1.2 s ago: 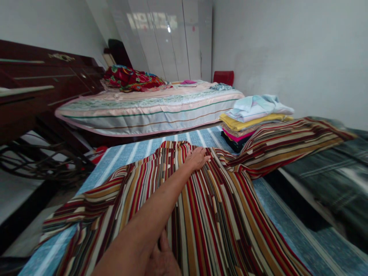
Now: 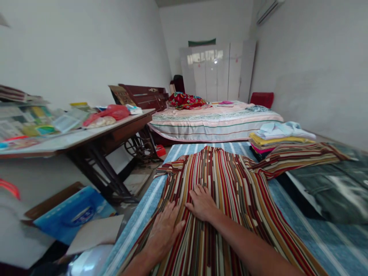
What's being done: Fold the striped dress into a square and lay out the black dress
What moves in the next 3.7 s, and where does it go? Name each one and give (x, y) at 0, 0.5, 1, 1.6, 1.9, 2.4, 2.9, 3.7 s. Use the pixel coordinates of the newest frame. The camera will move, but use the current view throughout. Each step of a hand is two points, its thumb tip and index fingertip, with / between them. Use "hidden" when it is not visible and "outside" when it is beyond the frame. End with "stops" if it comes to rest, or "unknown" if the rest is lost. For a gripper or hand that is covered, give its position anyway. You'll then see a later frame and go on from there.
striped dress: (212, 203) (210, 212) (208, 220) (212, 224) (213, 219) (215, 212) (216, 215) (213, 220)
left hand: (180, 222)/(179, 208) (177, 226)/(175, 212) (177, 223)/(174, 210) (182, 221)/(178, 207) (204, 225)/(199, 208) (208, 229)/(202, 209) (212, 222)/(205, 206) (182, 212)/(173, 201)
right hand: (186, 204)/(190, 193) (189, 202)/(192, 191) (202, 263)/(209, 227) (256, 263)/(259, 233) (278, 266)/(281, 238) (279, 262)/(282, 236) (260, 221)/(268, 205) (264, 227)/(269, 211)

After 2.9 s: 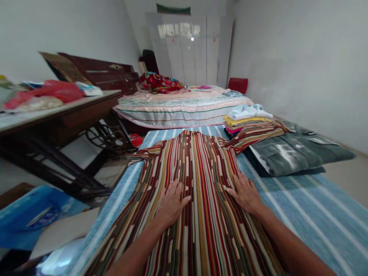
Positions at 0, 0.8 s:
left hand: (188, 196)/(182, 185) (159, 194)/(149, 186)

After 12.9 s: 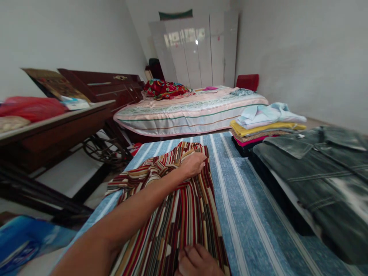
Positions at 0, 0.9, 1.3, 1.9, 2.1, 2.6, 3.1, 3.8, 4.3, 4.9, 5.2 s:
striped dress: (173, 209) (162, 221) (167, 218) (165, 221) (165, 221) (163, 223) (164, 231) (158, 263) (156, 265) outside outside
left hand: (204, 162)/(204, 162) (183, 204)/(181, 200) (182, 207)/(182, 198) (184, 208)/(186, 201) (183, 207)/(186, 199) (185, 209)/(188, 199) (184, 207)/(191, 199) (193, 235)/(198, 219) (192, 245)/(194, 230) outside outside
right hand: (169, 275)/(173, 263) (213, 177)/(217, 183) (210, 174)/(214, 178) (213, 175)/(217, 181) (212, 175)/(218, 178) (208, 181)/(208, 178) (201, 195)/(206, 181) (199, 216)/(207, 193) (203, 238)/(213, 208) outside/(212, 230) outside/(214, 238)

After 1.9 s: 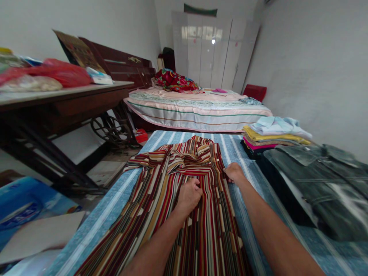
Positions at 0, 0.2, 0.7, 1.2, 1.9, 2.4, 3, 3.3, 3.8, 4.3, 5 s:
striped dress: (177, 199) (177, 200) (179, 200) (179, 206) (175, 230) (176, 230) (175, 241) (176, 240) (174, 243) (176, 227) (178, 201)
left hand: (198, 191)/(200, 185) (197, 189)/(200, 184) (200, 191)/(202, 184) (200, 189)/(205, 184) (209, 211)/(212, 200) (209, 217)/(210, 207) outside outside outside outside (229, 202)/(224, 185)
right hand: (222, 168)/(225, 174) (223, 168)/(226, 172) (221, 172)/(220, 170) (214, 182)/(217, 172) (215, 197)/(220, 181) (219, 214)/(225, 193) (219, 243)/(225, 210) (221, 251)/(227, 216) outside/(221, 229) outside/(197, 234) (220, 174)/(212, 176)

